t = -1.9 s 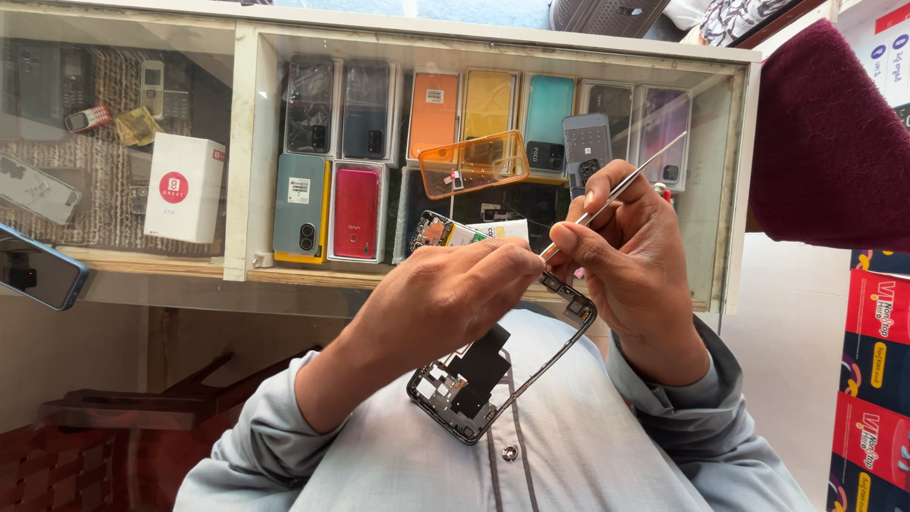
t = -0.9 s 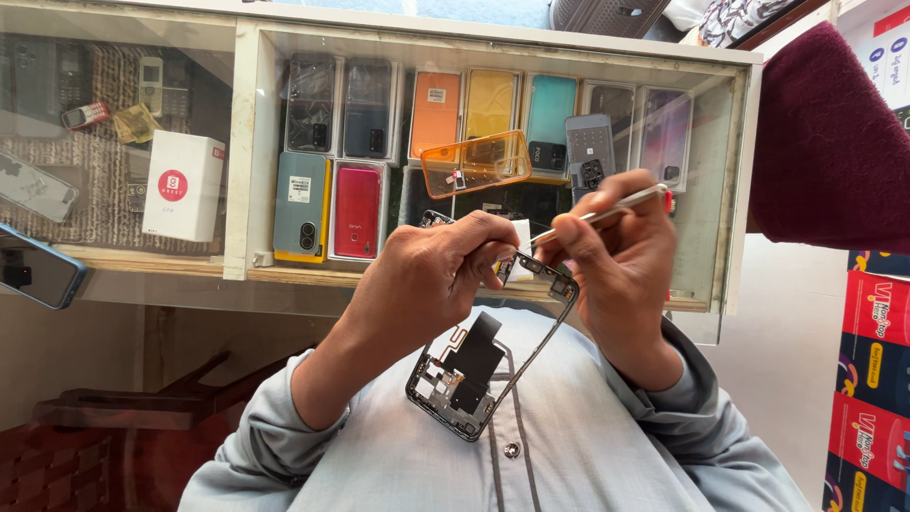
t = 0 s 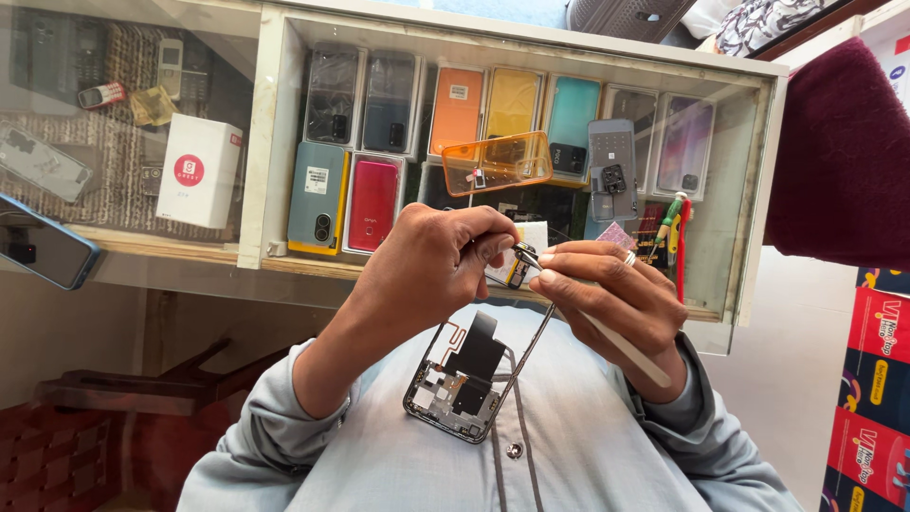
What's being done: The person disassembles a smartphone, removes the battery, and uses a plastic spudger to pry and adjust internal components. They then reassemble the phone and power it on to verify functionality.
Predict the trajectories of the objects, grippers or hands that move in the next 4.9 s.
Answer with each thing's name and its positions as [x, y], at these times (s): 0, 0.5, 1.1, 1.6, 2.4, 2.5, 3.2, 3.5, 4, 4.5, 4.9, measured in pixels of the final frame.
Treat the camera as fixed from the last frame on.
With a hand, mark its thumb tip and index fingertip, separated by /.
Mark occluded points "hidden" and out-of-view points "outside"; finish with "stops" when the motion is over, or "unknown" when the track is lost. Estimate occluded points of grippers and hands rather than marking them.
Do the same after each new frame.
black phone inner frame: [481, 348] [478, 354] [488, 363] [498, 360] [508, 343] [506, 344] [506, 347] [505, 340] [501, 327] [491, 315] [502, 332]
metal tweezers: [600, 324] [600, 313] [648, 301] [680, 288] [714, 270] [703, 265] [680, 266] [675, 253] [706, 231] [662, 254] [669, 260]
red cleaning brush: [681, 253] [681, 253] [681, 253] [681, 253] [681, 253] [681, 253] [681, 253] [681, 253] [681, 253] [681, 253] [718, 219]
left hand: [506, 244]/[516, 237] [507, 244]/[515, 248] [532, 277]/[537, 260] [542, 265]/[551, 249] [525, 218]/[525, 210] [496, 198]/[498, 188] [388, 109]/[394, 115] [450, 170]/[479, 173] [510, 265]/[570, 235] [498, 239]/[540, 247] [521, 270]/[573, 264]
right hand: [528, 283]/[541, 270] [518, 279]/[529, 267] [541, 283]/[558, 270] [553, 271]/[576, 261] [567, 258]/[576, 252] [564, 255]/[570, 249] [561, 259]/[564, 250] [559, 250]/[564, 243] [638, 235]/[606, 242] [636, 269]/[649, 289] [704, 226]/[708, 235]

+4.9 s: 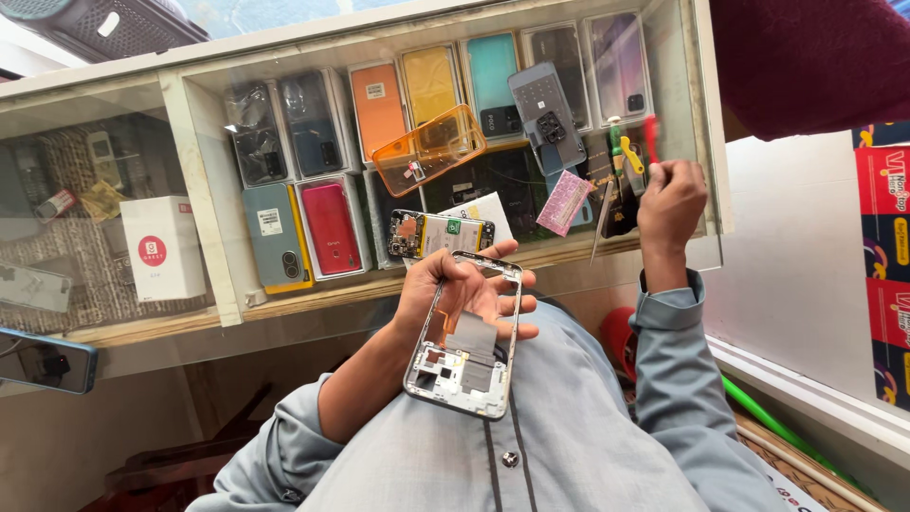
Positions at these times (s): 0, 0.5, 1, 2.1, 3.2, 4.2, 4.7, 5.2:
black phone inner frame: [465, 336] [490, 355] [485, 355] [499, 338] [526, 377] [531, 238] [447, 253] [456, 241]
red cleaning brush: [653, 154] [539, 272] [545, 275] [556, 257] [656, 211] stops
left hand: [464, 270]/[518, 246] [487, 288]/[547, 261] [493, 289]/[550, 280] [505, 279]/[562, 248] [512, 306]/[602, 229] [430, 250]/[479, 213] [416, 247]/[424, 239] [403, 245]/[393, 237]
right hand: [654, 159]/[661, 167] [536, 269]/[541, 274] [539, 264]/[544, 272] [558, 249]/[565, 253] [666, 205]/[683, 197] [547, 209]/[532, 189] [462, 288]/[469, 230] [473, 275]/[483, 243]

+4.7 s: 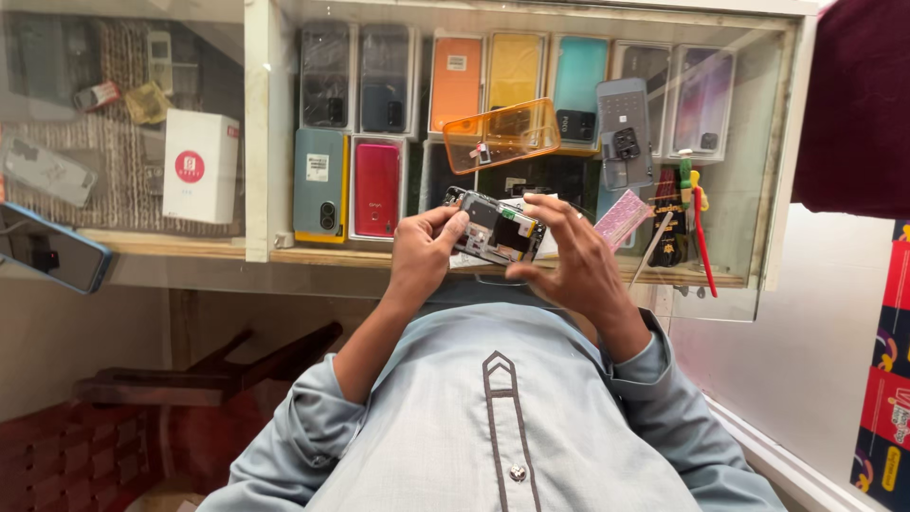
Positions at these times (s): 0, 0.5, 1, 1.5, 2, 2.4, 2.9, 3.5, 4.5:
black phone inner frame: [496, 230] [503, 221] [499, 222] [501, 217] [532, 199] [536, 212] [527, 232] [528, 242] [528, 247]
opened smartphone with battery: [486, 223] [485, 229] [484, 224] [488, 221] [494, 217] [518, 250] [521, 253] stops
left hand: [465, 217]/[472, 212] [448, 213]/[438, 202] [455, 216]/[444, 204] [465, 214]/[453, 194] [466, 202]/[469, 184] [488, 223]/[487, 181] [502, 256]/[502, 209] [501, 260]/[505, 216] [499, 272]/[506, 237]
right hand: [505, 268]/[529, 213] [511, 260]/[531, 229] [508, 258]/[524, 225] [511, 255]/[518, 224] [527, 248]/[541, 204] [525, 272]/[534, 230] [522, 292]/[514, 253] [516, 307]/[516, 255] [525, 295]/[511, 273]

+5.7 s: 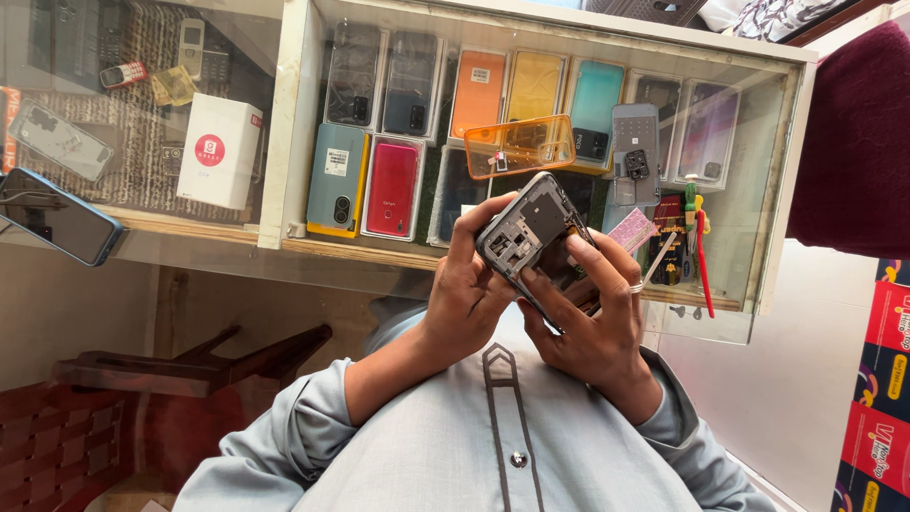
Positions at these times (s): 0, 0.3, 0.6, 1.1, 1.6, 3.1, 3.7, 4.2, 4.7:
black phone inner frame: [546, 252] [541, 246] [535, 244] [533, 241] [533, 238] [511, 201] [507, 197] [503, 199] [514, 213]
opened smartphone with battery: [545, 256] [539, 251] [535, 248] [533, 245] [533, 241] [514, 206] [510, 200] [505, 202] [517, 217]
left hand: [513, 266]/[501, 196] [505, 259]/[499, 195] [480, 252]/[504, 205] [474, 228]/[496, 186] [481, 222]/[500, 187] [450, 180]/[473, 175] [444, 181]/[468, 168] [439, 182]/[461, 172] [455, 186]/[479, 178]
right hand: [526, 291]/[524, 271] [523, 295]/[540, 268] [524, 297]/[555, 258] [518, 298]/[558, 246] [525, 305]/[582, 234] [582, 247]/[561, 236] [552, 267]/[538, 256] [543, 273]/[533, 267] [579, 254]/[550, 249]

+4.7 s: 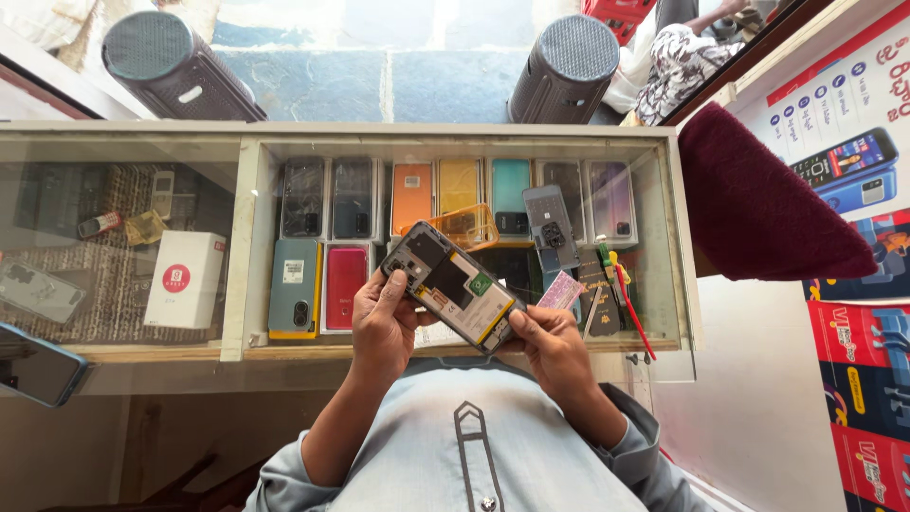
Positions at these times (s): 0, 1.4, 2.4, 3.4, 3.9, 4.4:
black phone inner frame: [454, 287] [469, 344] [471, 341] [479, 326] [468, 314] [466, 299]
opened smartphone with battery: [456, 290] [469, 346] [471, 344] [481, 329] [470, 317] [466, 301]
left hand: [397, 272]/[417, 263] [451, 296]/[464, 313] [453, 291]/[462, 310] [419, 282]/[456, 283] [400, 275]/[435, 274] [414, 277]/[430, 255]
right hand: [517, 314]/[494, 314] [490, 300]/[485, 300] [478, 288]/[480, 294] [494, 288]/[492, 293] [493, 296]/[489, 304] [488, 303]/[490, 296]

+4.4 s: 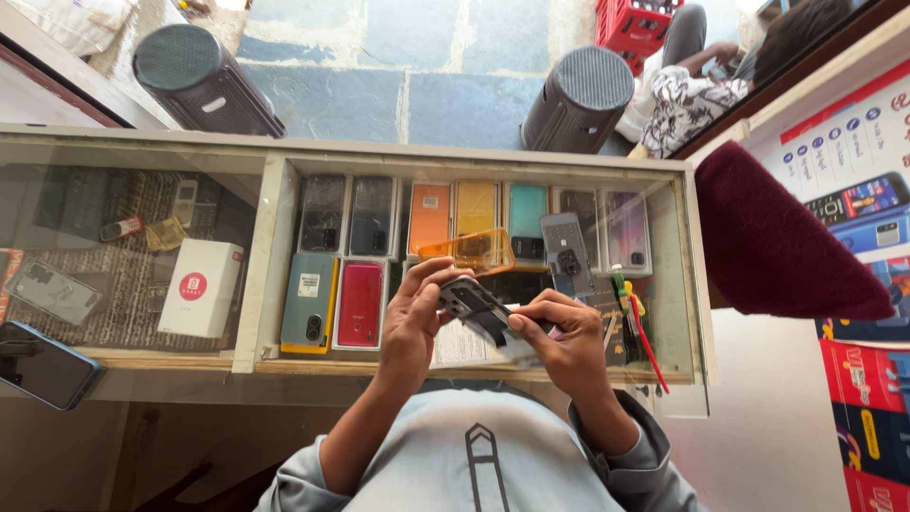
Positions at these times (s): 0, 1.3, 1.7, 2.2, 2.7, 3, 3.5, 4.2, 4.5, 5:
black phone inner frame: [486, 314] [498, 309] [494, 313] [500, 310] [494, 299] [495, 302] [496, 308] [505, 312] [491, 320] [475, 321]
opened smartphone with battery: [486, 316] [498, 309] [494, 313] [500, 310] [494, 299] [495, 301] [496, 307] [505, 312] [491, 319] [476, 320]
left hand: [437, 290]/[452, 268] [462, 305]/[464, 293] [473, 315]/[471, 300] [450, 301]/[456, 292] [437, 288]/[445, 283] [444, 298]/[450, 290] [450, 306]/[456, 296] [431, 294]/[454, 291] [418, 278]/[438, 285] [414, 272]/[434, 278]
right hand: [508, 319]/[509, 312] [509, 314]/[513, 301] [495, 318]/[500, 304] [515, 320]/[519, 300] [539, 314]/[543, 297] [530, 319]/[530, 298] [508, 322]/[512, 303] [525, 322]/[531, 308] [508, 346]/[519, 322] [491, 352]/[507, 330]

